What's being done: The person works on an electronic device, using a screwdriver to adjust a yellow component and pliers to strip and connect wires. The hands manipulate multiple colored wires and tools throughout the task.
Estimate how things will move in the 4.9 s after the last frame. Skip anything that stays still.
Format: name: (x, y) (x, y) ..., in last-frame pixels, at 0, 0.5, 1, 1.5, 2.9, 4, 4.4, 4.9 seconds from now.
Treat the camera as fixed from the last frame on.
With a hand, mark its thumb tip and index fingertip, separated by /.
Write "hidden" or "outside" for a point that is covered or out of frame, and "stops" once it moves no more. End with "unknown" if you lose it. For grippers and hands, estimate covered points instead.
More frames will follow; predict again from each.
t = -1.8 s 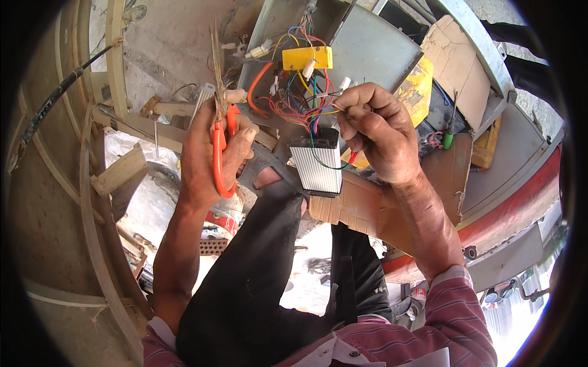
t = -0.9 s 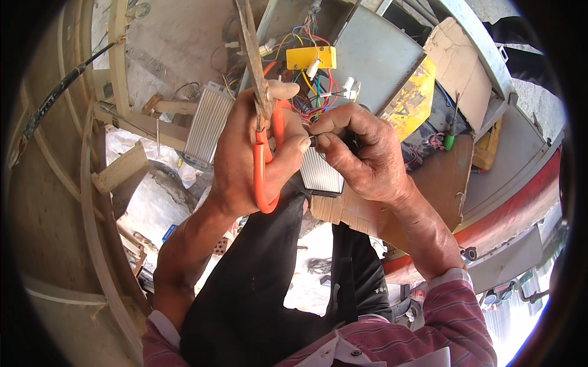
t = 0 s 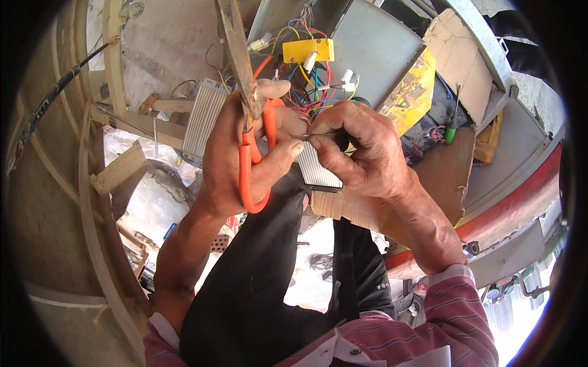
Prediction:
orange-handled scissors: (250, 112) (213, 100) (287, 132) (299, 139) (301, 149) (300, 123) (211, 114) (223, 121)
thin wire lead with red clip: (311, 137) (319, 120) (348, 89) (350, 104) (342, 106) (316, 142) (337, 133) (351, 100)
left hand: (291, 144)/(278, 83) (264, 127)/(248, 77) (277, 160)/(285, 110) (291, 166)/(296, 120) (294, 178)/(306, 140) (301, 148)/(300, 98) (241, 128)/(225, 88) (228, 135)/(211, 115)
right hand: (317, 142)/(319, 130) (322, 127)/(323, 125) (357, 89)/(345, 93) (347, 111)/(340, 116) (342, 116)/(335, 116) (315, 146)/(317, 150) (339, 136)/(337, 140) (357, 98)/(352, 108)

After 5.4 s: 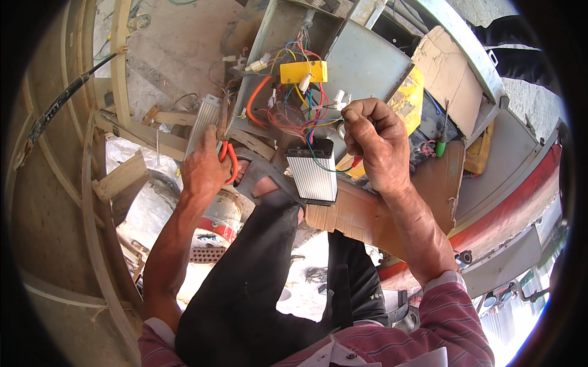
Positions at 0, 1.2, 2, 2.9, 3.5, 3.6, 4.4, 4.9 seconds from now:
orange-handled scissors: (224, 138) (223, 133) (202, 142) stops
thin wire lead with red clip: (345, 113) (350, 108) (351, 105) (346, 109) (345, 104) (348, 99) (356, 58) (353, 53)
left hand: (229, 156)/(211, 127) (228, 158)/(209, 128) (247, 131)/(243, 116) (304, 111)/(308, 108) (309, 107)/(312, 106) (298, 94)/(303, 95) (301, 56)/(302, 62) (314, 52)/(311, 63)
right hand: (351, 114)/(345, 122) (359, 111)/(345, 103) (358, 105)/(344, 95) (346, 120)/(356, 84) (330, 113)/(328, 105) (333, 109)/(330, 100) (365, 54)/(352, 51) (362, 56)/(350, 48)

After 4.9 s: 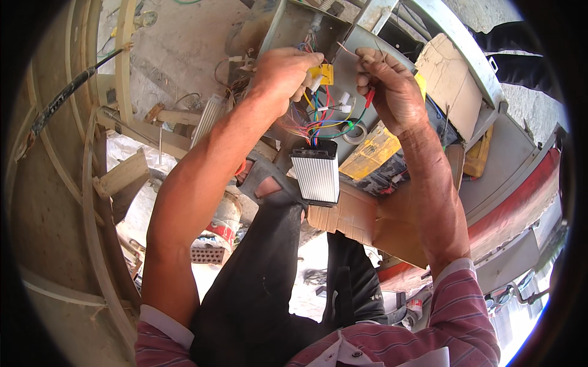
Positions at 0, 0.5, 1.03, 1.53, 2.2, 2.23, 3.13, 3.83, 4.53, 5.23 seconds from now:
thin wire lead with red clip: (358, 58) (350, 55) (337, 50) (331, 54) (323, 51) (323, 51) (323, 47) (323, 49) (321, 49) (317, 53)
white plastic connector with wires: (315, 83) (299, 84) (298, 83) (302, 83) (311, 80) (311, 80) (306, 79) (313, 82) (317, 80) (310, 79)
left hand: (321, 55)/(317, 66) (308, 63)/(307, 65) (298, 65)/(299, 64) (299, 67)/(294, 60) (302, 66)/(298, 60) (301, 66)/(298, 60) (289, 66)/(295, 58) (301, 68)/(302, 61) (309, 62)/(312, 59) (305, 55)/(307, 59)
right hand: (368, 60)/(355, 53) (357, 54)/(344, 50) (335, 50)/(325, 51) (331, 59)/(328, 56) (319, 49)/(322, 51) (319, 49)/(323, 51) (321, 49)/(316, 50) (319, 56)/(314, 53) (319, 55)/(313, 50) (315, 64)/(314, 50)

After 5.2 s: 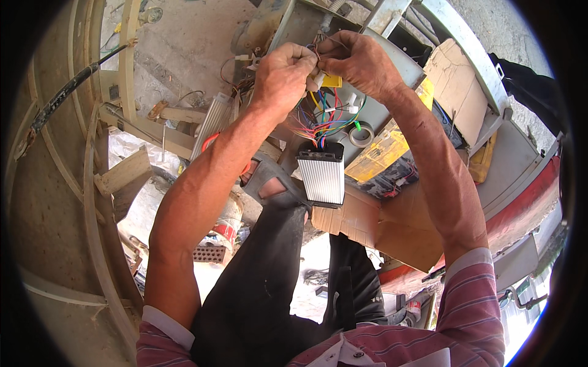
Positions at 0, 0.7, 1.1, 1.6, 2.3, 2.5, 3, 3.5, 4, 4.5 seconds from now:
right hand: (323, 65)/(323, 51) (324, 60)/(323, 56) (325, 64)/(325, 58) (328, 68)/(327, 63) (327, 66)/(325, 60) (326, 67)/(325, 60) (324, 65)/(325, 54) (326, 65)/(328, 54) (323, 64)/(321, 56) (328, 66)/(323, 59)

